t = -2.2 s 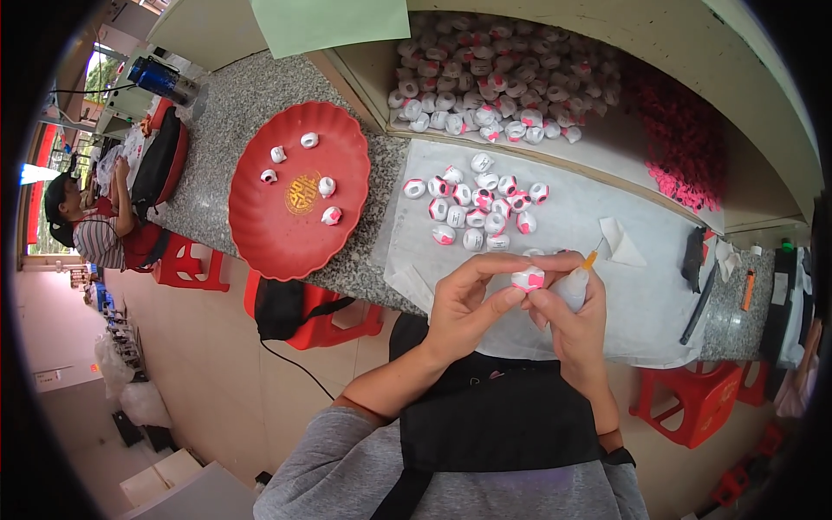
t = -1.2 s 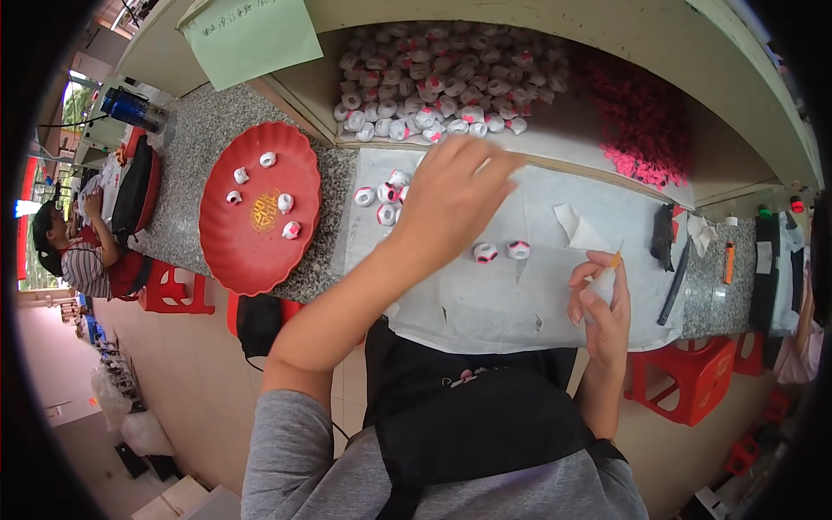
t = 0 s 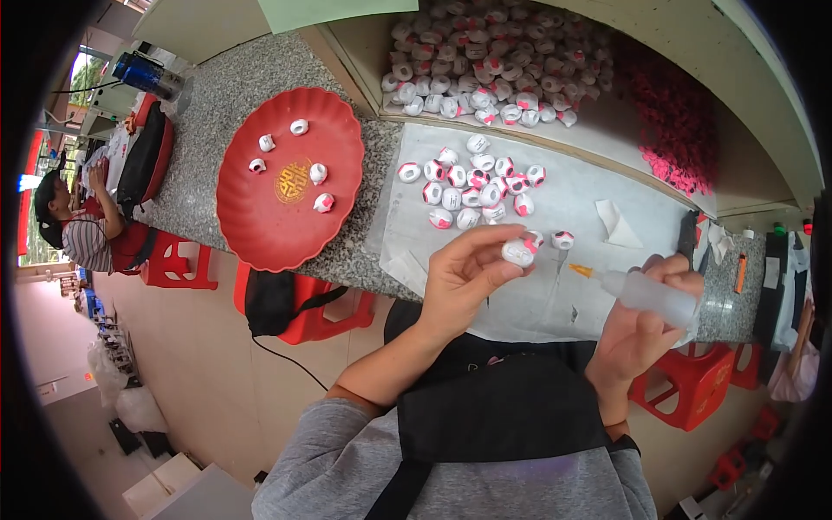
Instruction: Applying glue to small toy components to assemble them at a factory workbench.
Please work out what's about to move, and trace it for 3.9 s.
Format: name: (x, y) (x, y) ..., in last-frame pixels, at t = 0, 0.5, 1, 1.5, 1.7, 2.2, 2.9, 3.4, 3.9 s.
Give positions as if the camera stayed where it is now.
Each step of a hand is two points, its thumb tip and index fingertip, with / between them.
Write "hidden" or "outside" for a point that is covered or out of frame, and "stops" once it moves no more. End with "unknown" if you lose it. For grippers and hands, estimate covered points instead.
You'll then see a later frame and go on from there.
glue bottle with orange nozzle: (646, 295) (608, 334) (605, 337) (609, 340) (610, 341) (607, 339) (638, 314) (650, 105) (656, 103)
white and pink toy head: (519, 252) (526, 258) (528, 262) (528, 264) (531, 266) (533, 268) (512, 252) (475, 235) (483, 230)
left hand: (516, 271)/(518, 234) (525, 282)/(522, 235) (526, 285)/(524, 239) (527, 288)/(524, 240) (528, 288)/(527, 243) (533, 292)/(533, 246) (515, 275)/(515, 233) (480, 259)/(467, 214) (485, 253)/(476, 211)
right hand: (647, 317)/(670, 276) (581, 359)/(637, 326) (574, 362)/(634, 331) (586, 359)/(638, 335) (585, 359)/(638, 336) (577, 362)/(631, 333) (620, 322)/(661, 306) (633, 107)/(641, 83) (635, 105)/(638, 93)

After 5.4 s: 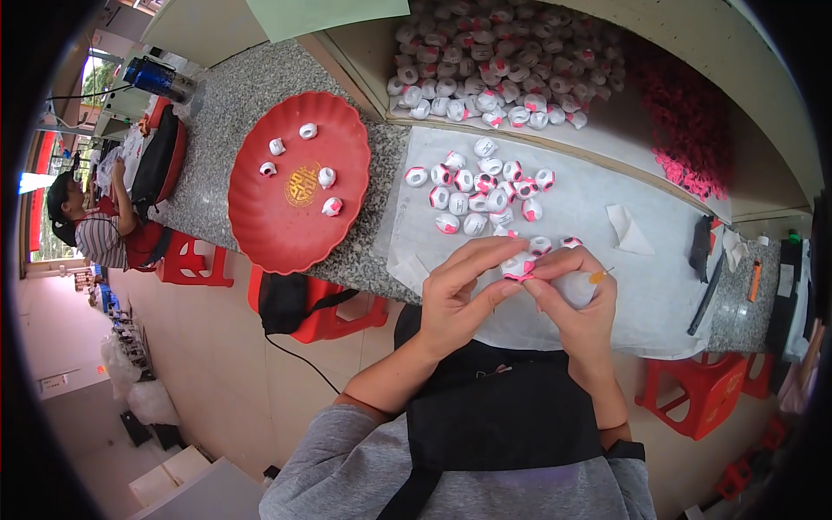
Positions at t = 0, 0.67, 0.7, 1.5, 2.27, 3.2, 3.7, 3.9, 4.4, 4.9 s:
glue bottle with orange nozzle: (577, 287) (577, 291) (577, 291) (581, 290) (578, 290) (581, 301) (648, 287) (664, 288) (658, 300) (619, 295)
white and pink toy head: (517, 266) (529, 282) (529, 282) (533, 285) (529, 279) (530, 266) (482, 256) (461, 253) (452, 240) (452, 240)
small pink toy face piece: (519, 277) (536, 288) (536, 288) (538, 292) (535, 285) (497, 269) (479, 262) (460, 257) (452, 245) (452, 245)
folded white tissue: (629, 231) (629, 231) (629, 231) (629, 231) (629, 231) (519, 288) (610, 254) (611, 239) stops
left hand: (519, 292)/(519, 247) (519, 300)/(531, 264) (519, 300)/(531, 263) (523, 301)/(535, 268) (522, 299)/(531, 259) (528, 286)/(534, 255) (486, 273)/(489, 242) (482, 249)/(493, 221) (569, 118)/(568, 115) (530, 238)/(543, 221)
right hand: (531, 284)/(542, 277) (527, 301)/(536, 269) (527, 301)/(536, 269) (534, 301)/(541, 273) (535, 296)/(538, 263) (560, 286)/(558, 275) (624, 278)/(631, 266) (644, 271)/(653, 257) (630, 288)/(640, 272) (590, 287)/(597, 263)

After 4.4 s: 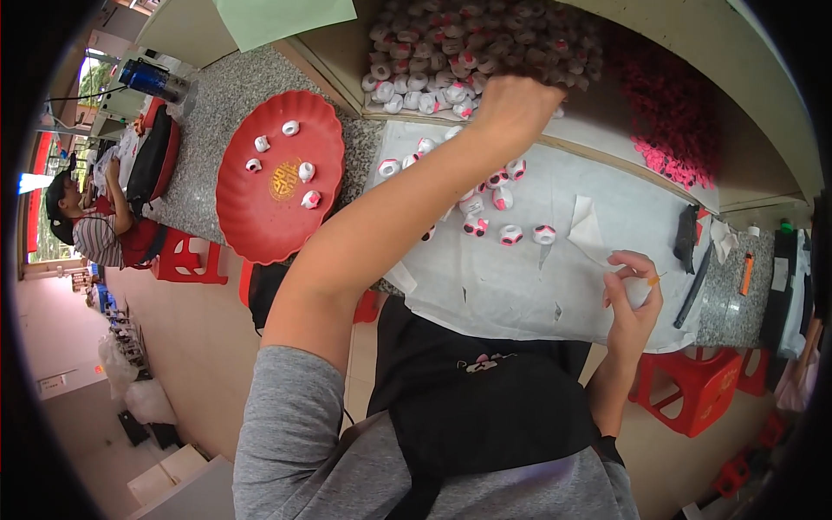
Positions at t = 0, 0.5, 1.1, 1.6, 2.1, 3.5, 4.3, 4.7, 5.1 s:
glue bottle with orange nozzle: (636, 290) (592, 283) (576, 270) (612, 309) (571, 339) (565, 348) (563, 347) (557, 348) (610, 279)
white and pink toy head: hidden (502, 230) (477, 239) (480, 253) (486, 257) (487, 263) (496, 267) (492, 267) (435, 232)
left hand: (541, 109)/(541, 106) (493, 225)/(508, 208) (461, 241)/(473, 222) (478, 268)/(480, 235) (483, 277)/(488, 233) (484, 284)/(486, 239) (497, 291)/(502, 247) (495, 292)/(498, 249) (439, 253)/(429, 213)
right hand: (606, 277)/(616, 261) (562, 276)/(568, 251) (575, 286)/(587, 242) (600, 324)/(635, 287) (533, 366)/(596, 329) (528, 366)/(586, 339) (526, 363)/(585, 341) (519, 370)/(575, 341) (586, 279)/(624, 260)

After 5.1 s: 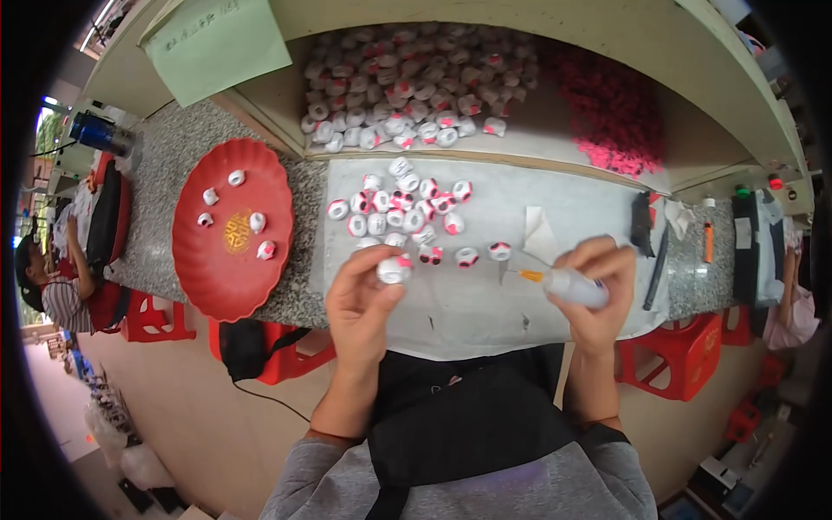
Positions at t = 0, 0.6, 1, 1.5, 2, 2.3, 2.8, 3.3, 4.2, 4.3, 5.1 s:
glue bottle with orange nozzle: (572, 286) (600, 179) (607, 128) (537, 279) (507, 286) (539, 294) (522, 288) (522, 293) (510, 303) stops
white and pink toy head: (394, 269) (406, 271) (415, 273) (436, 279) (437, 286) (441, 277) (455, 282) (458, 286) (466, 302) (467, 300) (463, 293)
small pink toy face piece: hidden hidden (565, 119) (479, 276) (468, 270) (490, 293) (464, 300) (461, 296) (472, 307) (473, 305) (469, 298)
right hand: (548, 290)/(584, 266) (588, 77)/(589, 63) (581, 128)/(582, 122) (486, 280)/(495, 269) (468, 284)/(469, 264) (496, 294)/(506, 284) (478, 302)/(486, 293) (476, 298)/(488, 290) (463, 319)/(465, 284) (465, 317)/(465, 283) (465, 308)/(462, 274)

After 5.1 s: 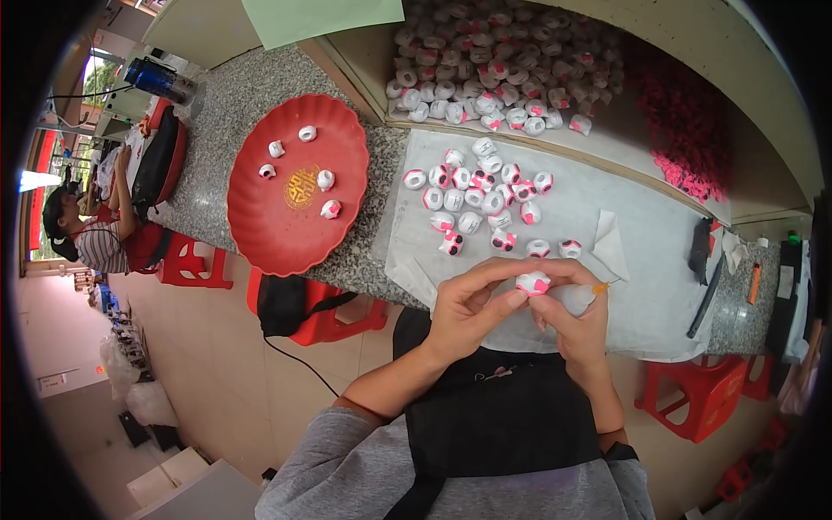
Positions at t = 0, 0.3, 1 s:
white and pink toy head: (533, 282) (534, 284) (534, 301)
small pink toy face piece: (538, 289) (539, 290) (540, 307)
left hand: (520, 297)/(532, 265) (520, 301)/(532, 266) (525, 316)/(532, 283)

